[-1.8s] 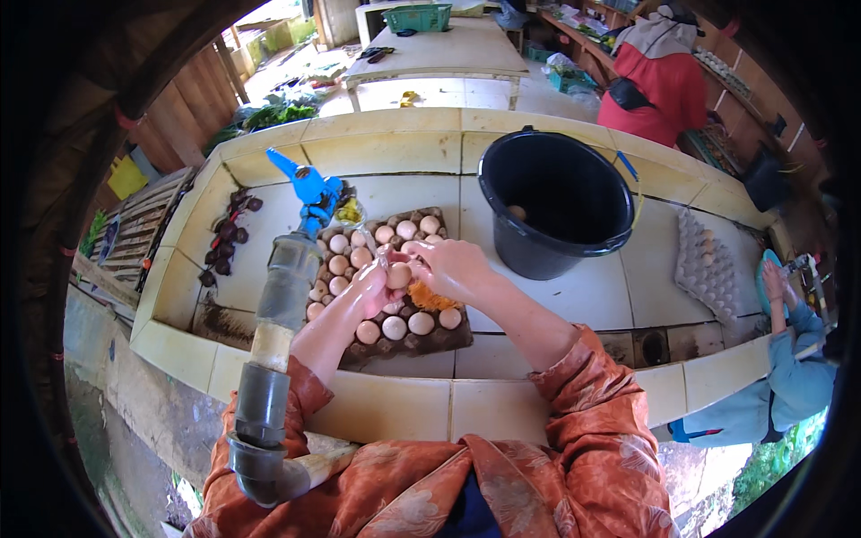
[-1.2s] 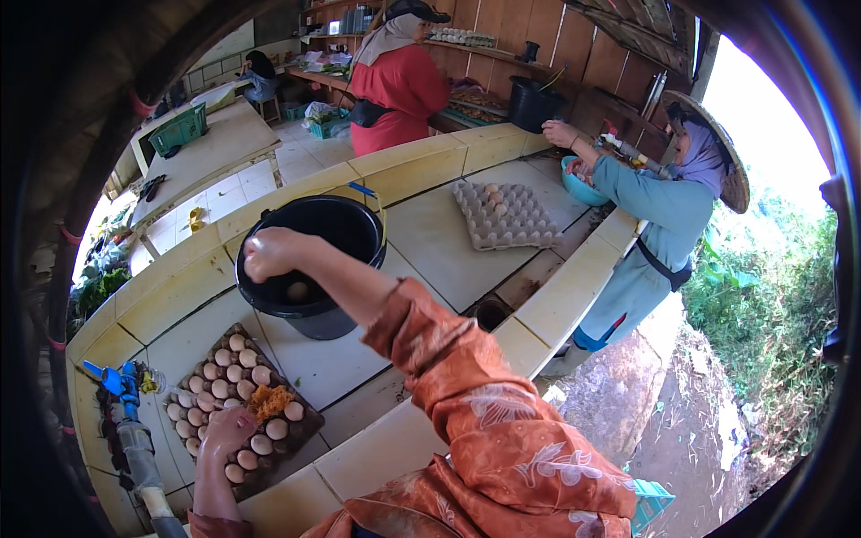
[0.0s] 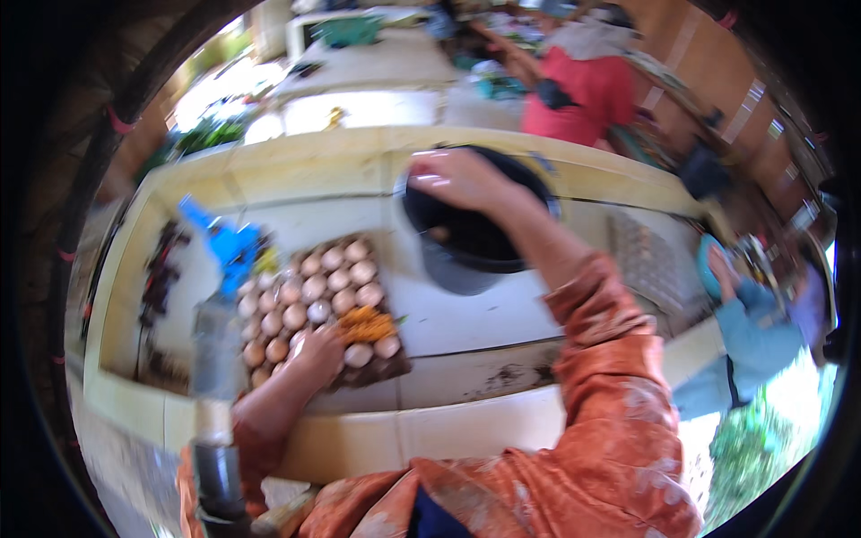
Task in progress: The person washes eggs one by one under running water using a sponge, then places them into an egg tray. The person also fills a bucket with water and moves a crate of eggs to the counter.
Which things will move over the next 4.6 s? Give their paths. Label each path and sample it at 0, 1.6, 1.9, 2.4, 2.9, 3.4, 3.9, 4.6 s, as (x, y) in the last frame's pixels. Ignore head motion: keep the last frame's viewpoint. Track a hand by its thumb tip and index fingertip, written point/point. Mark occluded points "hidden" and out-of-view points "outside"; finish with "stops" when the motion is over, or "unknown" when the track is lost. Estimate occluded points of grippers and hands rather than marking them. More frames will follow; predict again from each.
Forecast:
orange sponge: (365, 324) (330, 275) (303, 287) (313, 274) (344, 260) (339, 268) (351, 269) (329, 309)
left hand: (331, 356)/(336, 347) (321, 280)/(333, 288) (309, 276)/(331, 279) (307, 272)/(325, 275) (325, 282)/(331, 288) (327, 273)/(340, 284) (328, 276)/(343, 287) (312, 275)/(327, 279)
right hand: (423, 193)/(413, 181) (329, 261)/(334, 255) (313, 284)/(319, 270) (326, 268)/(325, 259) (354, 245)/(344, 248) (336, 252)/(330, 258) (344, 245)/(340, 250) (320, 270)/(322, 266)

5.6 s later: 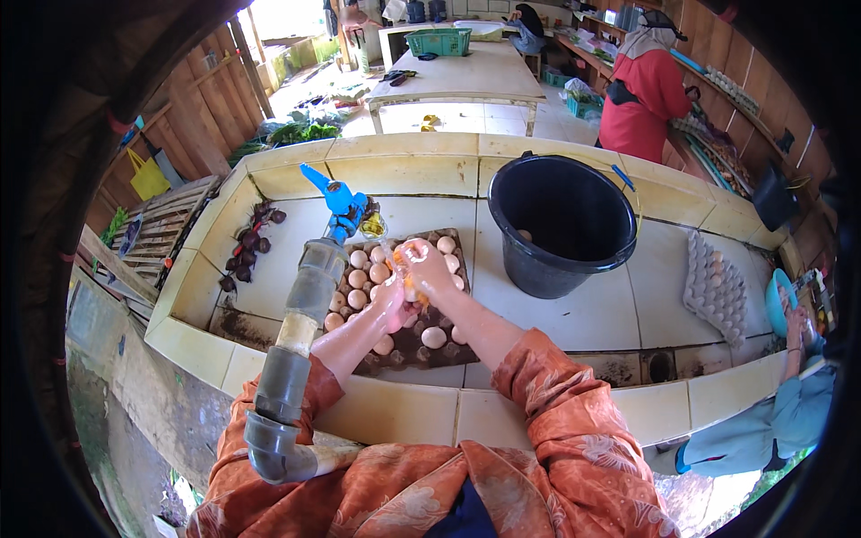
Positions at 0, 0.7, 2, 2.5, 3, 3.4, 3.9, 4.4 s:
orange sponge: (402, 268) (443, 248) (405, 262) (392, 263) (402, 260) (390, 270) (389, 269) (383, 272)
right hand: (405, 252)/(407, 250) (436, 229)/(434, 227) (408, 256)/(409, 257) (404, 254)/(410, 251) (408, 253)/(412, 251) (404, 253)/(408, 251) (401, 257)/(407, 251) (398, 262)/(404, 255)

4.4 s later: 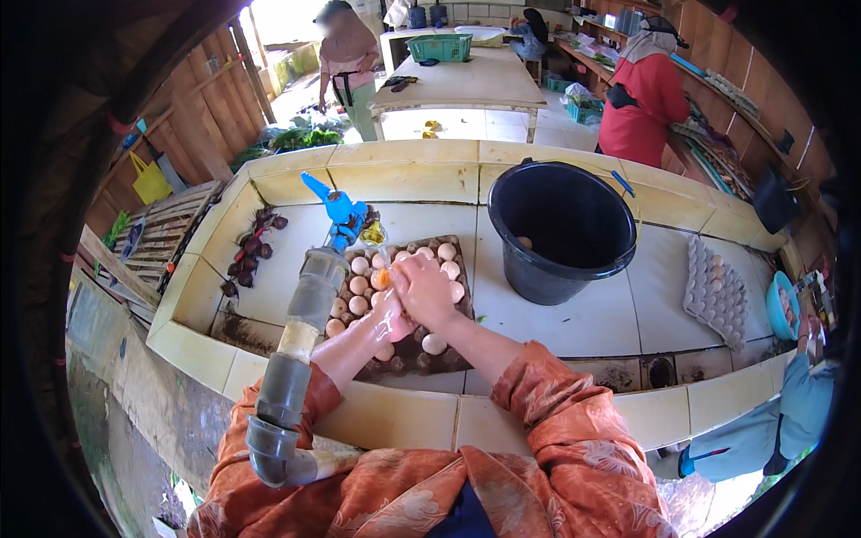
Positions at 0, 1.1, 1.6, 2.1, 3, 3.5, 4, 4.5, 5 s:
orange sponge: (383, 278) (410, 280) (441, 310) (441, 310) (441, 310) (441, 310) (439, 300) (411, 264) (413, 273)
white egg: hidden (413, 300) (406, 295) (525, 203) hidden hidden hidden hidden hidden
brown egg: hidden hidden (407, 323) (407, 323) (412, 324) (420, 307) (407, 278) hidden hidden
left hand: (404, 270)/(421, 280) (416, 280)/(429, 294) (402, 282)/(415, 288) (397, 277)/(407, 278) (409, 339)/(412, 320) (422, 324)/(418, 313) (365, 243)/(379, 252) (360, 246)/(376, 253) (381, 252)/(395, 260)
right hand: (398, 269)/(405, 261) (411, 271)/(413, 269) (412, 295)/(405, 281) (531, 224)/(524, 207) (540, 257)/(548, 266) (486, 220)/(481, 215) (451, 295)/(447, 285) (412, 273)/(415, 269) (415, 263)/(414, 260)

